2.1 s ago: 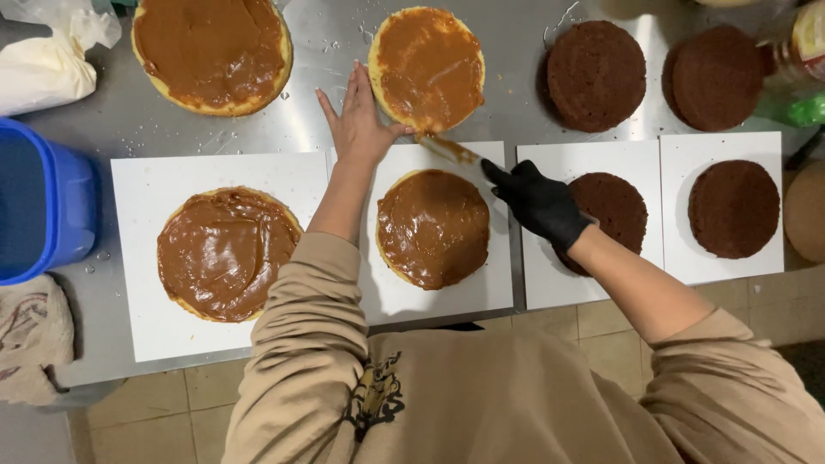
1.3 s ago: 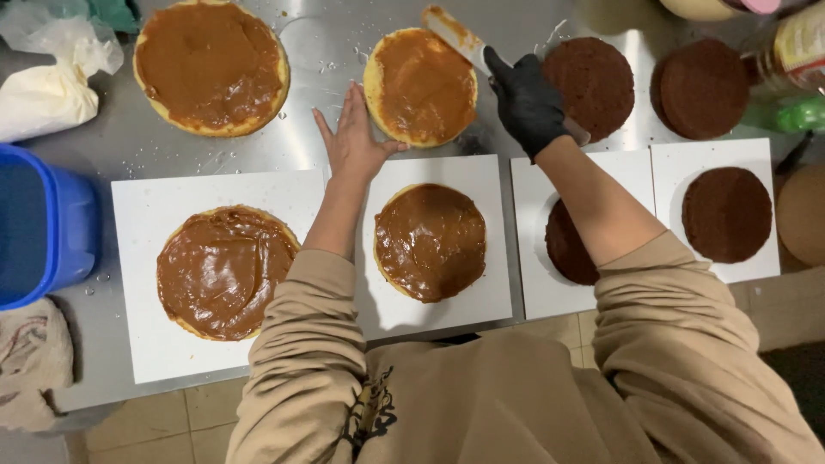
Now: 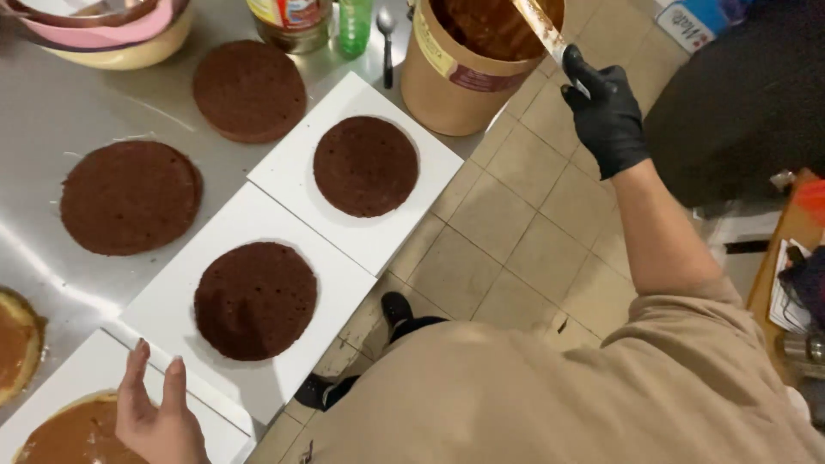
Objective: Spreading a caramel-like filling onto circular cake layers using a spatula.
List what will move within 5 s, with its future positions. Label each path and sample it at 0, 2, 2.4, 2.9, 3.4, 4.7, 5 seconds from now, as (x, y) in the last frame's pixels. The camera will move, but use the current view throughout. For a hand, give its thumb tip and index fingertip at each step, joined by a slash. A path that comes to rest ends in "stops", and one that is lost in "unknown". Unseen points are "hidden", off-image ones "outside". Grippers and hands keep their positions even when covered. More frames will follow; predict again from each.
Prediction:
metal icing spatula with wooden handle: (557, 49) hidden (131, 279) (77, 315) (101, 312) (35, 268) (93, 317)
left hand: (175, 369)/(142, 356) (211, 342)/(183, 335) (100, 463)/outside outside outside outside outside
right hand: (562, 99)/(566, 61) (439, 6)/outside (153, 275)/(128, 268) (107, 303)/(68, 319) (135, 300)/(92, 320) (70, 263)/(26, 277) (117, 312)/(81, 323)

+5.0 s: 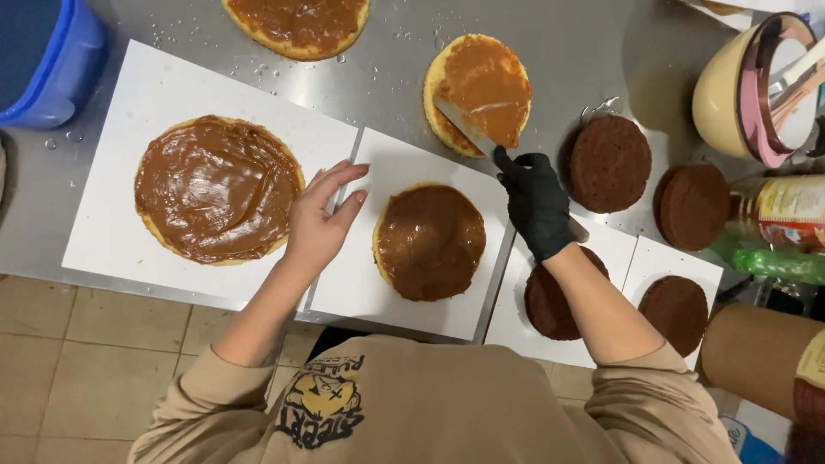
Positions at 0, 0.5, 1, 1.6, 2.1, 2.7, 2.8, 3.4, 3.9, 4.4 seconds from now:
metal icing spatula with wooden handle: (503, 160) (530, 173) (540, 111) (521, 131) (513, 179) (686, 316) (735, 373) hidden hidden hidden
left hand: (363, 193)/(363, 172) (365, 193)/(365, 171) (349, 204)/(350, 181) (354, 203)/(354, 181) (361, 199)/(363, 179) (379, 189)/(380, 163) (374, 187)/(375, 164) (465, 322)/(464, 297) (251, 439)/(245, 376) outside
right hand: (508, 180)/(498, 151) (534, 194)/(525, 167) (542, 126)/(526, 101) (529, 150)/(512, 121) (521, 193)/(507, 166) (681, 338)/(713, 326) (729, 392)/(754, 382) unknown

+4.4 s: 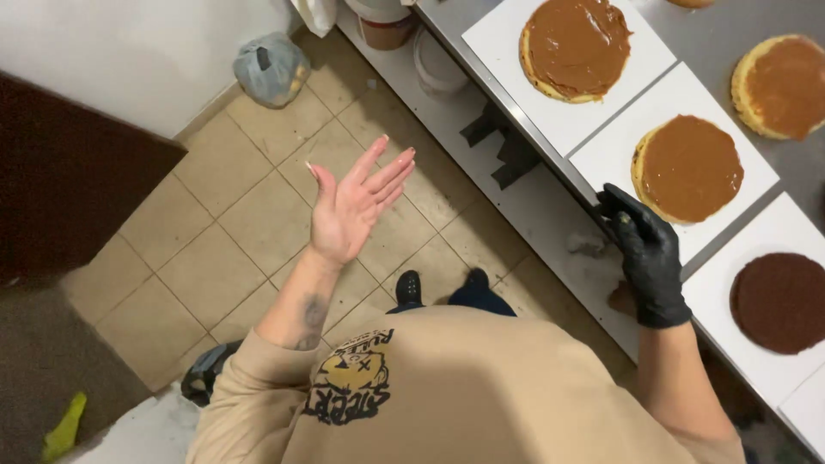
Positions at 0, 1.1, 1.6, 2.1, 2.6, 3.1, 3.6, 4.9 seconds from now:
left hand: (313, 168)/(386, 140) outside outside (354, 34)/(353, 29) (277, 44)/(264, 51) (286, 61)/(276, 54) (387, 12)/outside unknown
right hand: (616, 216)/(608, 194) (466, 17)/(466, 14) (458, 76)/(463, 69) (448, 154)/(452, 143) (454, 172)/(458, 165) (452, 199)/(457, 192) (435, 225)/(439, 218) (449, 331)/(452, 289)

